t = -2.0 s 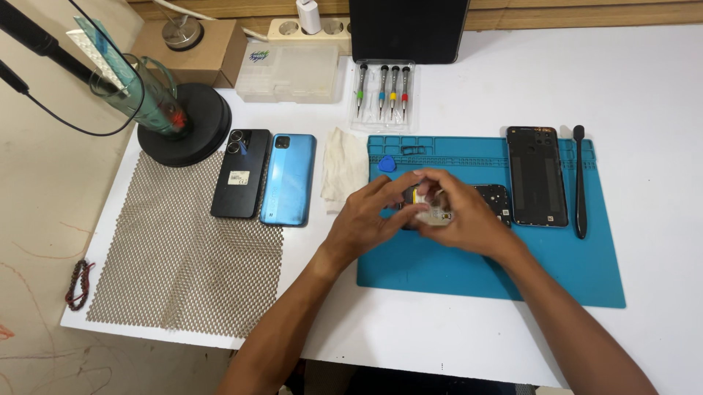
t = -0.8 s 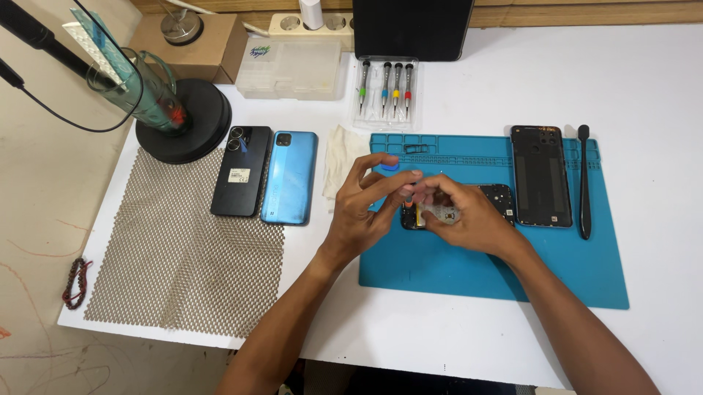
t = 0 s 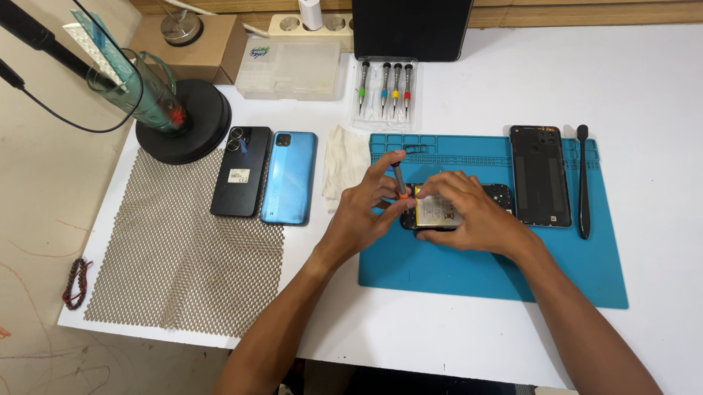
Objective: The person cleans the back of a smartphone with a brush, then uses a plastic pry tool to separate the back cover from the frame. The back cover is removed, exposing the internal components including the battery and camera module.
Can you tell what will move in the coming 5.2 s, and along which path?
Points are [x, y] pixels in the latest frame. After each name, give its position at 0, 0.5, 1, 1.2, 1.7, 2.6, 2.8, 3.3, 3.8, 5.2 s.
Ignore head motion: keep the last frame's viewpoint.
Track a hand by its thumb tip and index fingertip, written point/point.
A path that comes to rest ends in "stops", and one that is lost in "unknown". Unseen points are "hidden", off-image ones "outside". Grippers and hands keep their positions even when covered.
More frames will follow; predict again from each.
precision screwdriver with orange band: [401, 184] [412, 196] [414, 202] [417, 208] [422, 210] [426, 214] [417, 210] [416, 204] [414, 205] [383, 176]
left hand: [412, 205]/[400, 152] [417, 218]/[416, 165] [420, 225]/[424, 174] [412, 228]/[428, 185] [422, 230]/[432, 192] [420, 231]/[435, 195] [429, 227]/[433, 191] [419, 211]/[424, 186] [424, 224]/[427, 189] [402, 193]/[377, 143]
right hand: [422, 244]/[421, 203] [422, 243]/[422, 201] [423, 244]/[422, 201] [423, 244]/[423, 195] [425, 243]/[422, 199] [426, 241]/[419, 201] [424, 242]/[418, 202] [421, 244]/[419, 214] [420, 245]/[421, 218] [415, 234]/[415, 224]

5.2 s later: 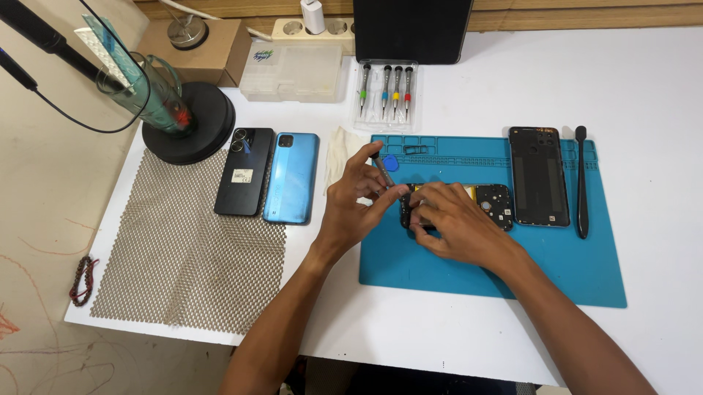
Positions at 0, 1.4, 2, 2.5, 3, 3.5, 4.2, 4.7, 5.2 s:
precision screwdriver with orange band: [384, 176] [377, 170] [375, 166] [374, 167] [396, 176] [428, 169] [438, 172] [440, 172] [432, 166]
opened smartphone with exposed battery: [457, 207] [459, 208] [459, 208] [454, 212] [430, 215] [414, 214] stops
left hand: [403, 193]/[379, 143] [394, 183]/[365, 135] [391, 180]/[361, 133] [390, 177]/[358, 132] [409, 189]/[381, 141] [438, 184]/[425, 139] [438, 190]/[444, 145] [440, 189]/[451, 146] [436, 185]/[433, 135]
right hand: [415, 234]/[416, 224] [445, 172]/[448, 163] [486, 248]/[491, 180] [480, 250]/[483, 195] [452, 252]/[451, 197] [442, 250]/[450, 186] [446, 254]/[452, 185] stops

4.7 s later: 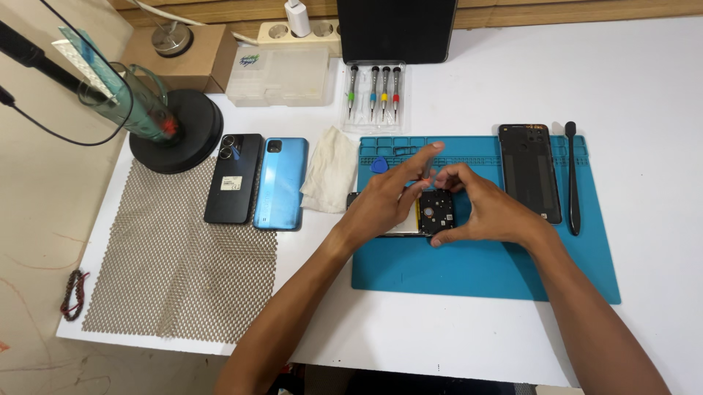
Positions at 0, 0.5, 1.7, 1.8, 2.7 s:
precision screwdriver with orange band: [426, 172] [418, 166] [419, 172] [419, 172] [405, 163]
left hand: [427, 189]/[436, 146] [423, 185]/[418, 135] [417, 169]/[424, 149] [415, 167]/[422, 149] [419, 180]/[395, 130]

